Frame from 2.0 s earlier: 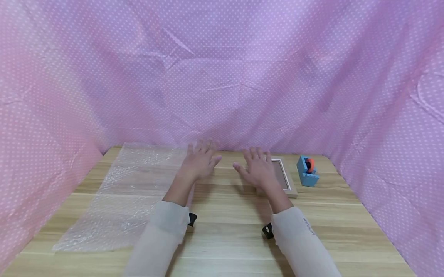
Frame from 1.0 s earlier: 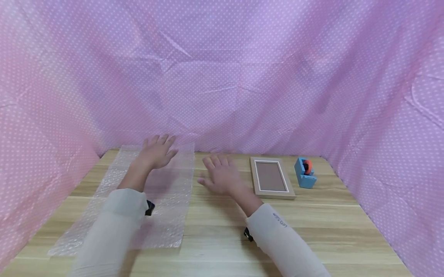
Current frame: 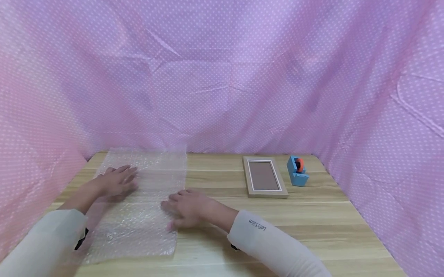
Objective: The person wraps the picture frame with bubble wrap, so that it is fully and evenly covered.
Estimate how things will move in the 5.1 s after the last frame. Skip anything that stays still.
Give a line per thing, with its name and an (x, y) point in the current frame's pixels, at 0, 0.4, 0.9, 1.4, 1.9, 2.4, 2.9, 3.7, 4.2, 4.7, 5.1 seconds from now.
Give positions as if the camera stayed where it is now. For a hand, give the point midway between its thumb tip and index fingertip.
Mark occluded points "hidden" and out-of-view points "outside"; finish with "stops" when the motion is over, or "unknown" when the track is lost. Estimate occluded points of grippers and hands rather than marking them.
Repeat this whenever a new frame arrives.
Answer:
clear bubble wrap sheet: (137, 197) (139, 197) (147, 198) (158, 198) (171, 201) (184, 202) (189, 202) stops
left hand: (133, 177) (135, 183) (144, 182) (151, 185) (158, 191) (163, 197) (162, 197) (158, 203) stops
right hand: (160, 217) (166, 223) (172, 226) (190, 226) (205, 213) (218, 206) (217, 207) (217, 206) (221, 207) (240, 177) (257, 165)

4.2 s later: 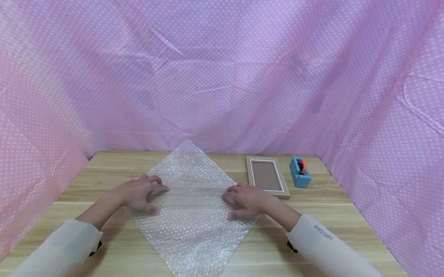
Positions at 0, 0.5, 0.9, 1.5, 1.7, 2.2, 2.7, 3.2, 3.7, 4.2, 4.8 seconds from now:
wooden picture frame: (266, 176) (266, 176) (266, 176) (266, 176) (267, 177) (266, 176) (266, 176) (267, 175) (267, 172) (268, 168) (267, 160)
right hand: (223, 207) (242, 178) (259, 166) (266, 162) (266, 160) (266, 159) (267, 160) (268, 159) (272, 152) (275, 143) (278, 136)

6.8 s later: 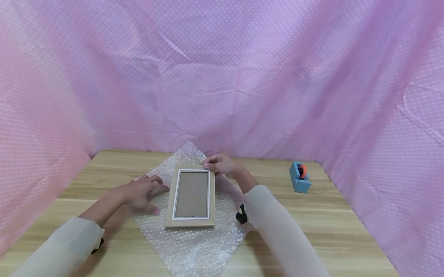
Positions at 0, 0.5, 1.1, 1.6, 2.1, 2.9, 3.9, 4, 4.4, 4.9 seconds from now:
right hand: (200, 167) (197, 172) (197, 178) (201, 183) (201, 183) (220, 185) (249, 202) (245, 199) (217, 194) (191, 198)

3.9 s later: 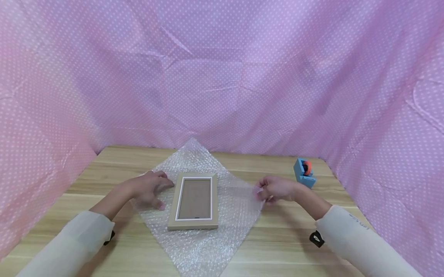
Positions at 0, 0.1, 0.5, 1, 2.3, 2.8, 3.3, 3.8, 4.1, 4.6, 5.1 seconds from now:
left hand: (165, 199) (166, 199) (166, 199) (167, 198) (167, 198) (171, 197) (171, 197) (175, 194) (175, 197) (174, 195) (134, 184)
right hand: (253, 199) (249, 196) (221, 191) (195, 195) (179, 205) (184, 205) (210, 205) (209, 208) stops

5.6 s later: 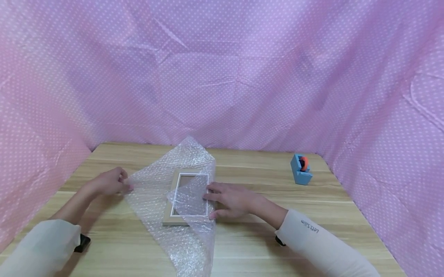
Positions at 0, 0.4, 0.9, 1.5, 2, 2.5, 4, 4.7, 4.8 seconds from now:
clear bubble wrap sheet: (187, 199) (188, 198) (188, 199) (190, 200) (189, 201) (190, 200) (205, 200) (213, 200) (213, 200)
wooden picture frame: (189, 195) (189, 195) (189, 195) (189, 195) (189, 195) (190, 196) (204, 197) (213, 197) (214, 197)
left hand: (124, 186) (137, 176) (171, 168) (196, 181) (199, 189) (194, 182) (185, 184) (193, 185) (194, 185)
right hand: (204, 207) (204, 207) (206, 206) (209, 211) (208, 205) (208, 205) (216, 211) (222, 214) (223, 213)

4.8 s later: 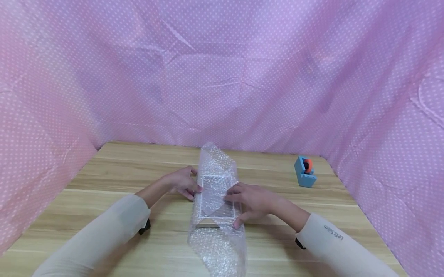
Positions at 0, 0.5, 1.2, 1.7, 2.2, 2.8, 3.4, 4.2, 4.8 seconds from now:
left hand: (198, 185) (200, 185) (199, 168) (201, 170) (199, 173) (197, 183) (198, 187) (209, 203) (208, 205)
right hand: (227, 214) (229, 214) (229, 214) (229, 214) (228, 213) (228, 212) (228, 210) (228, 207) (229, 181)

